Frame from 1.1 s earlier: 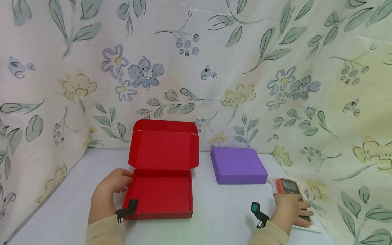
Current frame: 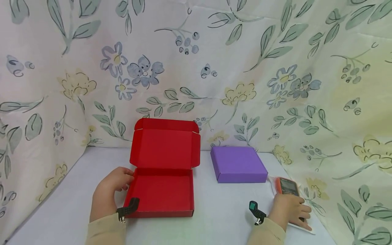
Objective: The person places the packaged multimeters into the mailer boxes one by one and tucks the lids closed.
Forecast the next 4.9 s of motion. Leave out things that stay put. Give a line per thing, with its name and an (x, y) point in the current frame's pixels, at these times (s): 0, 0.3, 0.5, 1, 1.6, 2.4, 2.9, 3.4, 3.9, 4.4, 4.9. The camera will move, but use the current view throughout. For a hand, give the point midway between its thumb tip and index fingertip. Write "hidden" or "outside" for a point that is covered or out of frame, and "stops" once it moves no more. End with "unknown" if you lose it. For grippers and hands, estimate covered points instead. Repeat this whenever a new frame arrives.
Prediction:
orange multimeter in clear bag: (293, 201) (293, 201) (293, 200) (293, 201) (293, 201) (298, 194) (290, 185) (269, 176) (260, 174) (248, 172) (232, 170)
right hand: (295, 203) (296, 203) (293, 203) (294, 203) (292, 202) (298, 196) (290, 185) (269, 175) (261, 173) (247, 172) (232, 170)

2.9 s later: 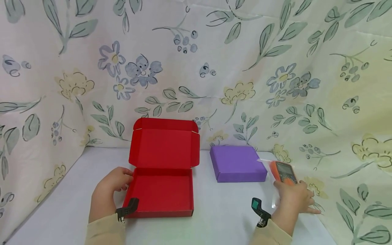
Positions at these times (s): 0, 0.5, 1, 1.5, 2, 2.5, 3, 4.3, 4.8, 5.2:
red mailer box: (162, 176) (163, 176) (162, 176) (163, 176) (165, 176) (167, 176) (170, 176) (177, 174) stops
orange multimeter in clear bag: (290, 184) (268, 176) (260, 173) (247, 172) (231, 169) (221, 169) (223, 169) (190, 177) (182, 180) (178, 181)
left hand: (131, 178) (131, 177) (131, 177) (131, 177) (133, 178) (136, 179) (138, 179) (146, 180) stops
right hand: (290, 184) (269, 174) (260, 172) (246, 171) (231, 170) (222, 170) (224, 170) (192, 179) (182, 181) (178, 182)

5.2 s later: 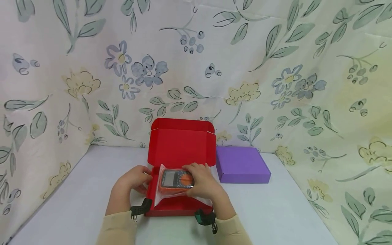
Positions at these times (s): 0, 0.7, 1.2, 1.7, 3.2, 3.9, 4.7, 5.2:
orange multimeter in clear bag: (182, 181) (179, 184) (178, 186) stops
left hand: (151, 179) (151, 179) (151, 179) (151, 179) (151, 164) (153, 149) (149, 148) (147, 149)
right hand: (182, 182) (178, 185) (177, 187) (176, 189) (208, 160) (210, 156) (215, 153) (216, 155)

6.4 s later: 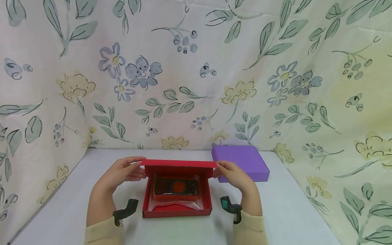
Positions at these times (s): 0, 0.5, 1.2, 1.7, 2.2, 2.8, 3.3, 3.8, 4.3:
red mailer box: (178, 187) (178, 189) (177, 193) (177, 195) (177, 196) stops
left hand: (142, 161) (145, 163) (144, 170) (145, 187) (146, 193) (143, 199) (141, 208) (140, 211) (140, 212)
right hand: (212, 168) (212, 172) (211, 175) (206, 189) (204, 194) (204, 200) (206, 205) (207, 210) (208, 211)

